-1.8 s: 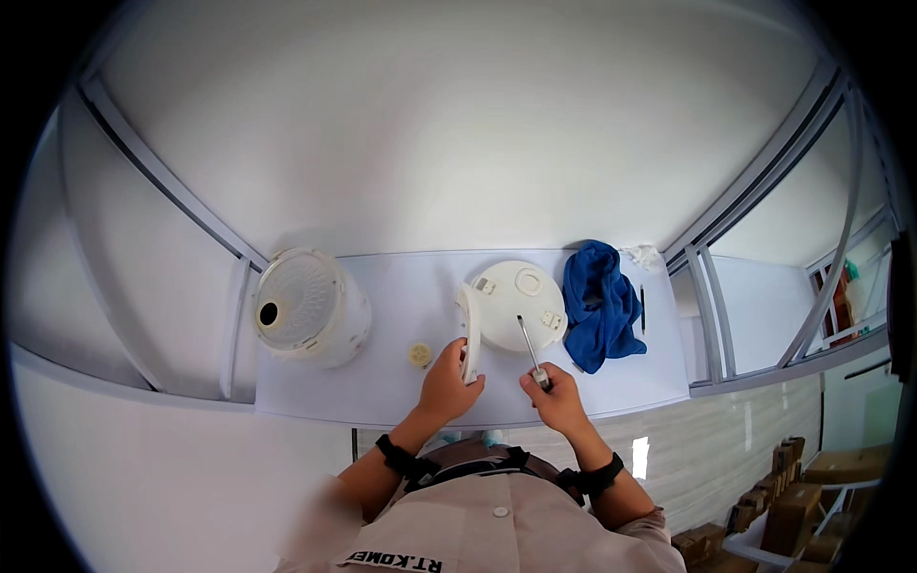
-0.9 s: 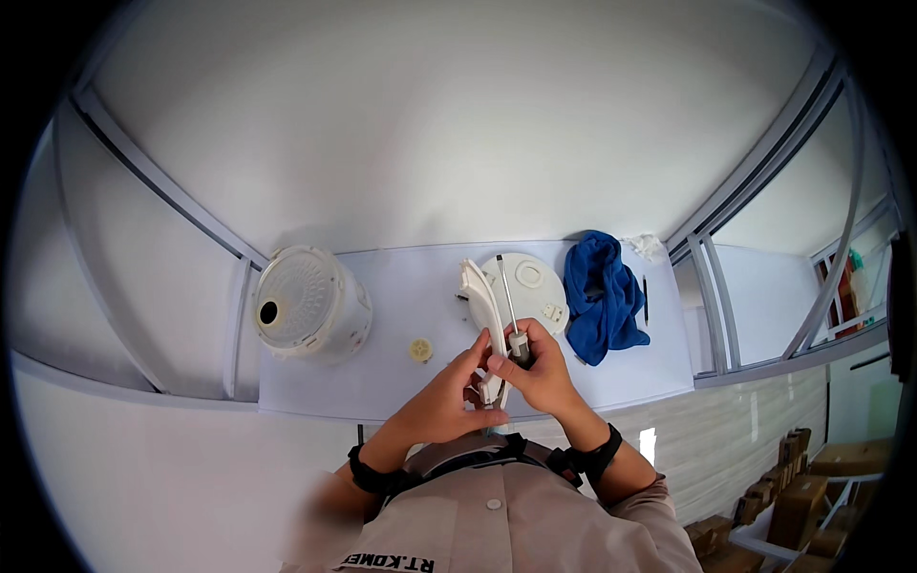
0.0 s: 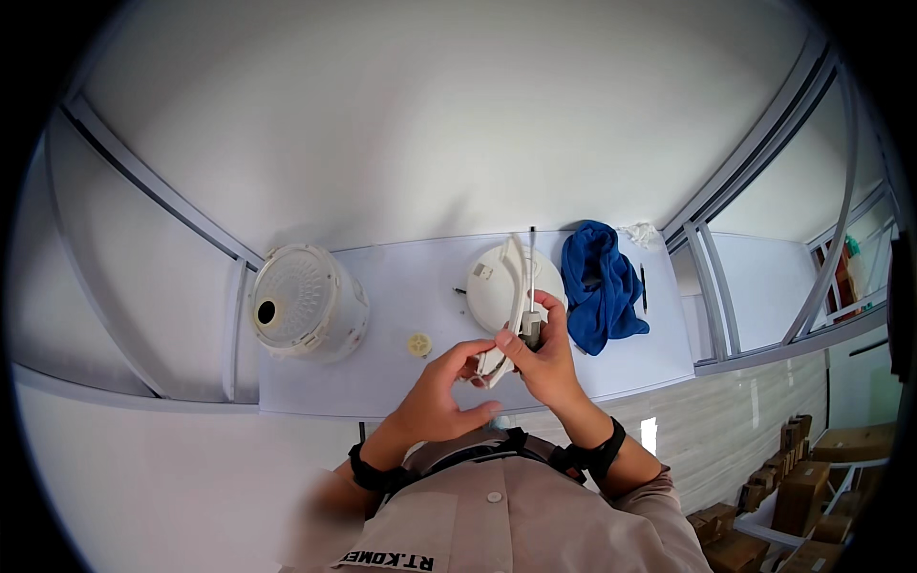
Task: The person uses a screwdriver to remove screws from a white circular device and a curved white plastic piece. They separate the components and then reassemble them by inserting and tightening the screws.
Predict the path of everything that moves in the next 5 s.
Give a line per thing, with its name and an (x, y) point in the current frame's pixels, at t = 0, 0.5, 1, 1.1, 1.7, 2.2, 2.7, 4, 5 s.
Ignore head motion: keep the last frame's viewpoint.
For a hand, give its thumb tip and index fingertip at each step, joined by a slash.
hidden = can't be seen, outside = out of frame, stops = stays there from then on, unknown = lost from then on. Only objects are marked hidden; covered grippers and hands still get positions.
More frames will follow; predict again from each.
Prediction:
curved white plastic handle: (517, 308) (516, 342) (533, 343) (532, 346) (533, 347) (525, 358) (476, 380) (492, 356) (481, 382)
flathead screwdriver with silver shaft: (532, 304) (536, 341) (501, 389) (503, 394) (501, 397) (493, 391) (503, 349) (527, 332) (514, 376)
left hand: (496, 399)/(497, 345) (483, 386)/(479, 350) (482, 406)/(482, 376) (482, 412)/(482, 382) (478, 411)/(482, 382) (468, 389)/(469, 371) (462, 377)/(472, 365) (489, 382)/(494, 353) (479, 390)/(478, 364)
right hand: (499, 334)/(526, 295) (500, 372)/(523, 338) (502, 400)/(498, 370) (509, 400)/(500, 377) (517, 390)/(499, 380) (499, 389)/(493, 370) (497, 372)/(507, 368) (506, 356)/(501, 350) (484, 396)/(491, 368)

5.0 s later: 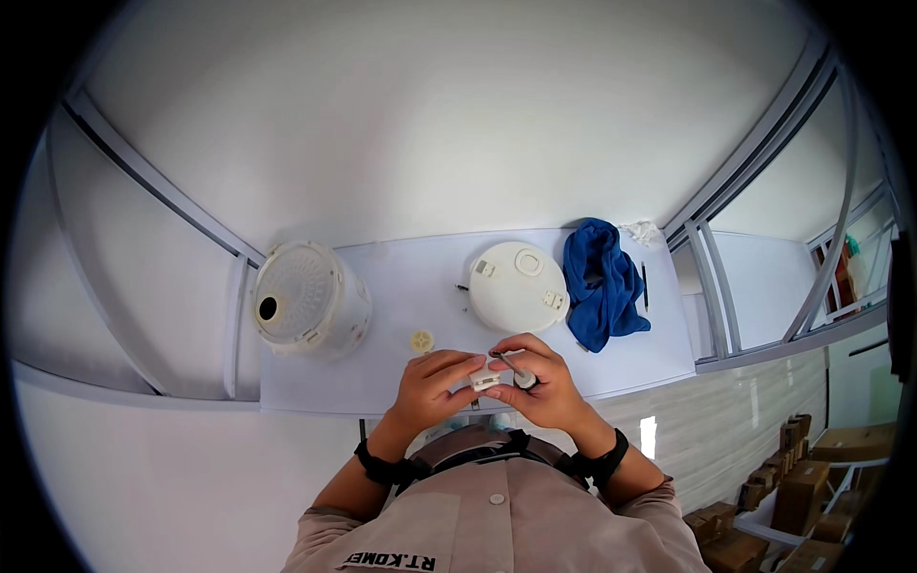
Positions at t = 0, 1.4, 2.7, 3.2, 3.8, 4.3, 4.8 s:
curved white plastic handle: (484, 378) (485, 367) (503, 343) (495, 331) (496, 336) (588, 314) (632, 329)
flathead screwdriver with silver shaft: (517, 372) (519, 353) (553, 347) (554, 344) (559, 347) (600, 343) (627, 358)
left hand: (481, 386)/(481, 361) (475, 369)/(466, 340) (468, 348)/(462, 326) (461, 342)/(452, 312) (460, 340)/(455, 306) (481, 321)/(464, 321) (488, 311)/(482, 314)
right hand: (487, 392)/(494, 364) (498, 385)/(498, 359) (528, 374)/(537, 364) (535, 370)/(533, 348) (538, 380)/(540, 354) (574, 359)/(573, 343) (603, 366)/(602, 340)

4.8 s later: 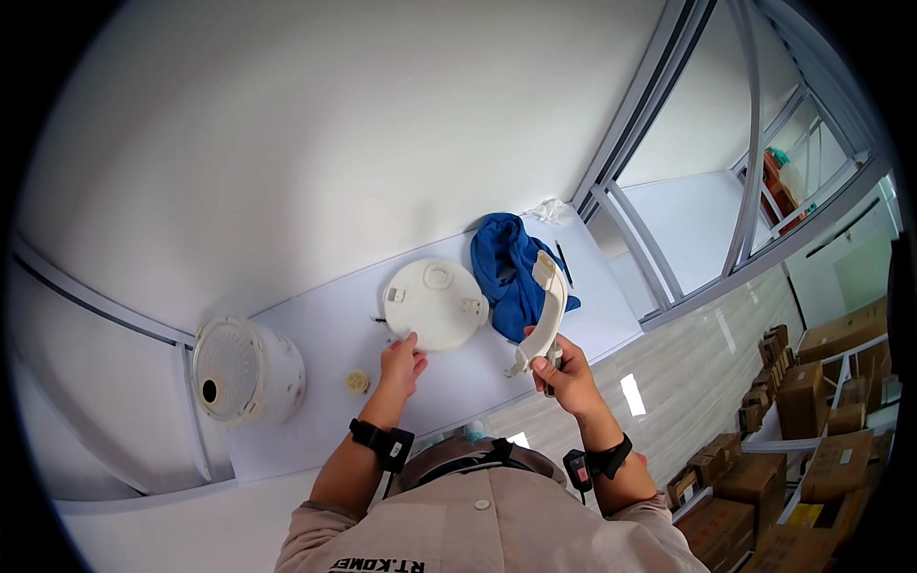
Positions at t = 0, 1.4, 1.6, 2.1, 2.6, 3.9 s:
curved white plastic handle: (552, 315) (504, 295) (492, 304) (483, 314) (480, 326) (472, 327)
flathead screwdriver with silver shaft: (555, 345) (528, 318) (518, 324) (511, 333) (497, 341) (500, 311)
round white plastic lid: (434, 304) (392, 289) (403, 294) (398, 301) (437, 319) (437, 313)
left hand: (415, 333)/(412, 338) (427, 348)/(417, 331) (432, 355)/(421, 338) (427, 359)/(418, 344) (436, 377)/(427, 372) (450, 385)/(439, 366)
right hand: (531, 360)/(525, 334) (507, 326)/(495, 321) (502, 332)/(488, 326) (493, 342)/(478, 337) (483, 354)/(469, 342) (465, 327)/(466, 312)

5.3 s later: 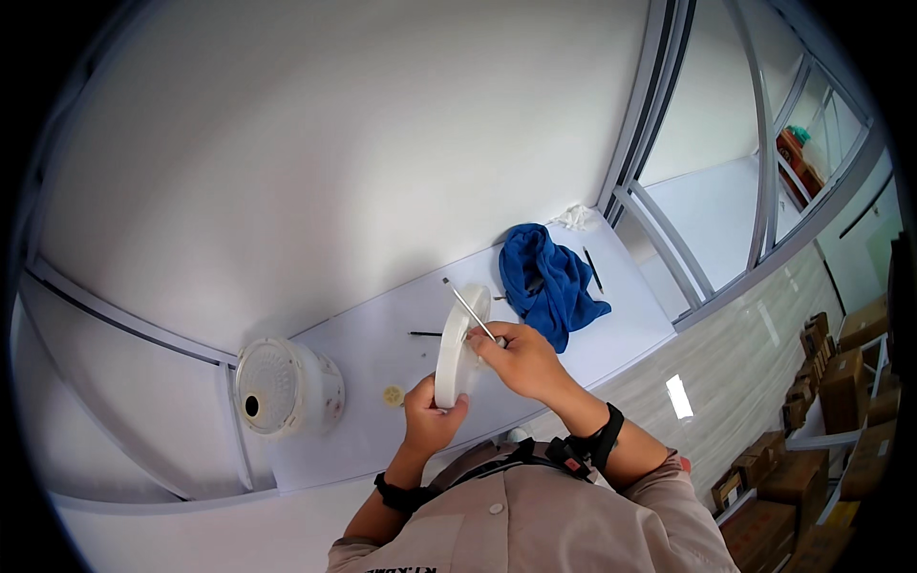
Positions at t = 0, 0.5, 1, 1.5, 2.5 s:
curved white plastic handle: (481, 348) (484, 381) (482, 386) (480, 401) (453, 387)
flathead screwdriver with silver shaft: (484, 328) (481, 340) (480, 338) (480, 356) (468, 371)
round white plastic lid: (460, 345) (444, 360) (452, 366) (468, 376) (452, 355)
left hand: (464, 398)/(457, 378) (435, 399)/(422, 365) (446, 416)/(429, 364) (464, 425)/(451, 367) (448, 393)/(436, 366)
right hand: (474, 343)/(477, 346) (469, 358)/(467, 361) (462, 352)/(477, 350) (456, 381)/(480, 367) (456, 397)/(462, 375)

